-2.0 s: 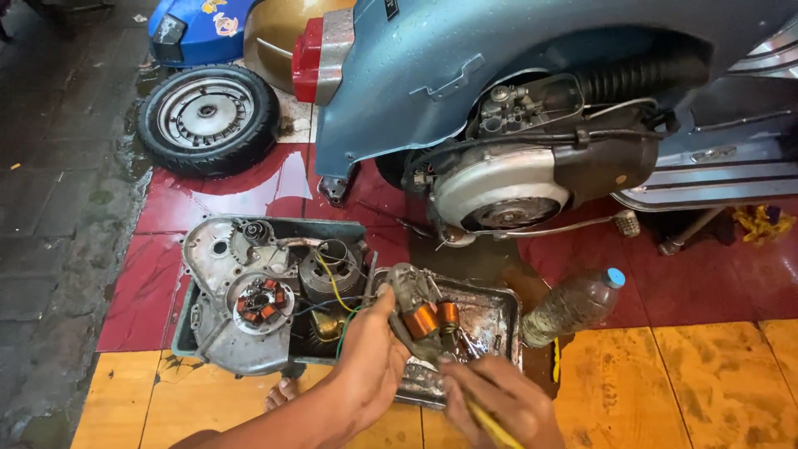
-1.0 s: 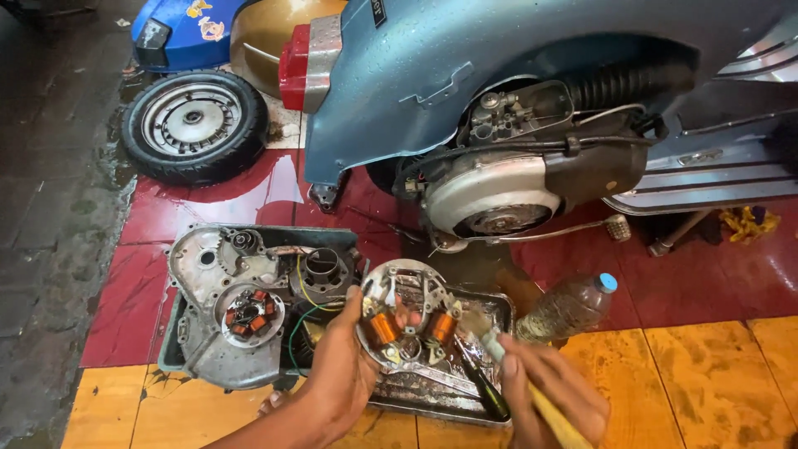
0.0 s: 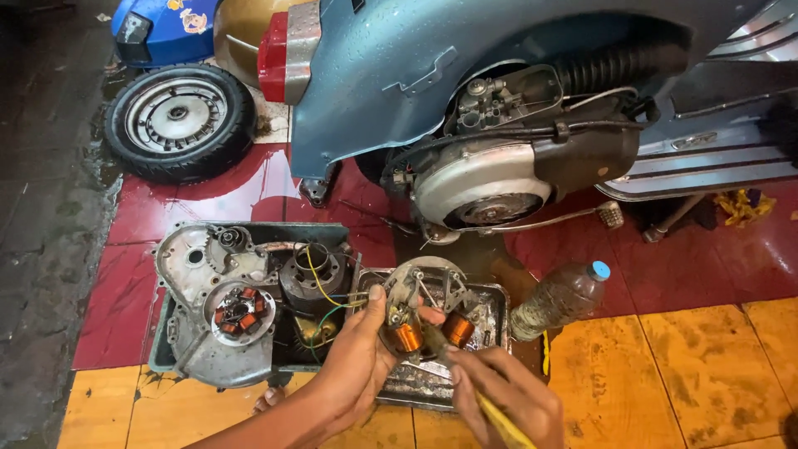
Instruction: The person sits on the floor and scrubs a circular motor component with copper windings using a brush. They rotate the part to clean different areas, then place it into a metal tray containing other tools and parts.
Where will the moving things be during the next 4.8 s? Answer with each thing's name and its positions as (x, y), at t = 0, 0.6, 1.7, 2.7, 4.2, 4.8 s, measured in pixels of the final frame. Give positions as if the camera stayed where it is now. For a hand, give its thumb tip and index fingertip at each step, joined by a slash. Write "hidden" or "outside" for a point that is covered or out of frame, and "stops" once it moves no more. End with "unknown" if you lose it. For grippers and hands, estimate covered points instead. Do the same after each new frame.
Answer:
circular stator plate with copper coils: (428, 309) (429, 322) (433, 343) (437, 348) (429, 324) (426, 323)
yellow brush with orange tip: (489, 407) (513, 398) (494, 405) (552, 357) (518, 385) (521, 377)
left hand: (377, 289)/(434, 317) (387, 294)/(429, 322) (416, 315)/(447, 339) (414, 316)/(449, 364) (397, 295)/(427, 341) (397, 294)/(428, 336)
right hand: (451, 376)/(442, 363) (470, 359)/(466, 348) (453, 364)/(447, 347) (488, 315)/(479, 301) (461, 333)/(456, 315) (470, 327)/(466, 317)

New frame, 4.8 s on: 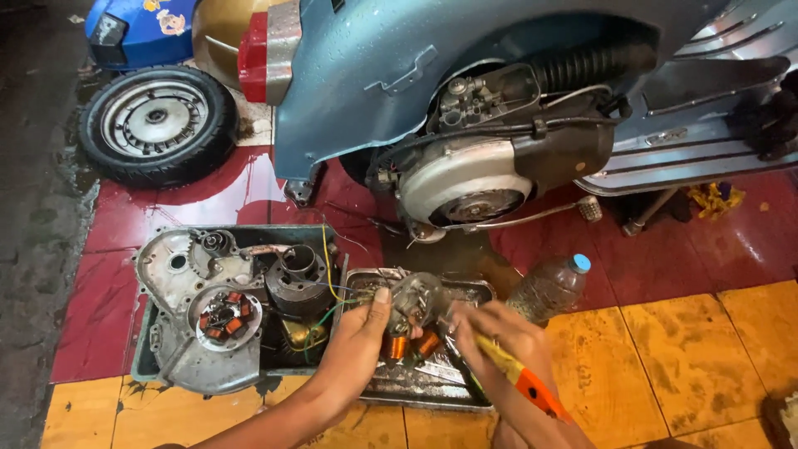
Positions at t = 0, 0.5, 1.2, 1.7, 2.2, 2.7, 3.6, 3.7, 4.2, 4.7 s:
circular stator plate with copper coils: (415, 317) (420, 332) (426, 344) (425, 342) (411, 332) (414, 332) (410, 338) stops
yellow brush with orange tip: (509, 365) (523, 362) (503, 370) (507, 359) (490, 389) (492, 397) (487, 374) (499, 366) (488, 372) (480, 373)
left hand: (386, 289)/(418, 330) (388, 299)/(385, 352) (399, 315)/(425, 354) (402, 320)/(430, 353) (378, 305)/(389, 351) (371, 312)/(403, 343) (373, 320)/(392, 364) (374, 322)/(400, 363) (376, 322)/(412, 350) (374, 323)/(408, 354)
right hand: (458, 319)/(454, 309) (453, 325)/(444, 315) (442, 342)/(434, 331) (446, 335)/(442, 328) (429, 360)/(422, 345) (434, 366)/(426, 354) (443, 353)/(437, 343) (443, 353)/(439, 345) (432, 354)/(434, 345) (430, 356)/(430, 347)

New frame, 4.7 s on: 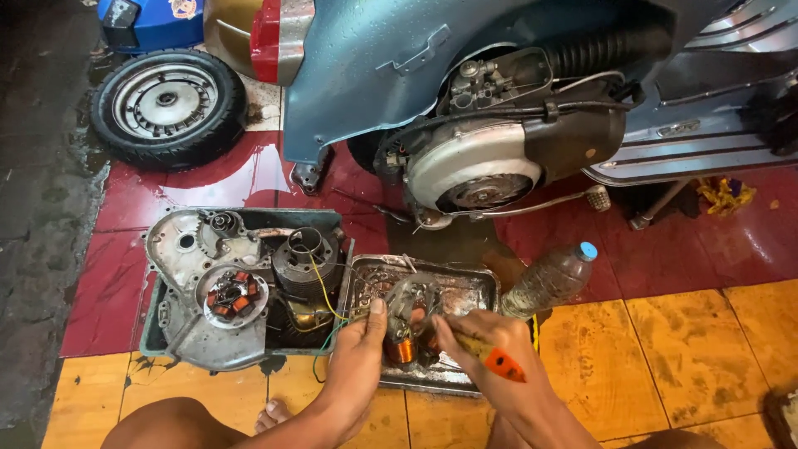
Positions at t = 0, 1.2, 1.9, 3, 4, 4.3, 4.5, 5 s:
circular stator plate with copper coils: (413, 319) (414, 321) (407, 316) (425, 337) (424, 338) (423, 344) (425, 351) (429, 319)
yellow brush with orange tip: (483, 350) (501, 336) (535, 302) (528, 311) (490, 336) (474, 344) (473, 347) (496, 349)
left hand: (378, 301)/(411, 333) (378, 302)/(410, 343) (363, 291)/(403, 298) (385, 305)/(421, 327) (403, 322)/(430, 340) (416, 343)/(428, 336) (422, 359)/(426, 336) (432, 360)/(431, 333)
right hand: (433, 333)/(433, 325) (452, 314)/(452, 310) (479, 292)/(474, 297) (467, 296)/(461, 297) (449, 301)/(438, 318) (429, 312)/(434, 339) (431, 321)/(436, 343) (447, 317)/(438, 319)

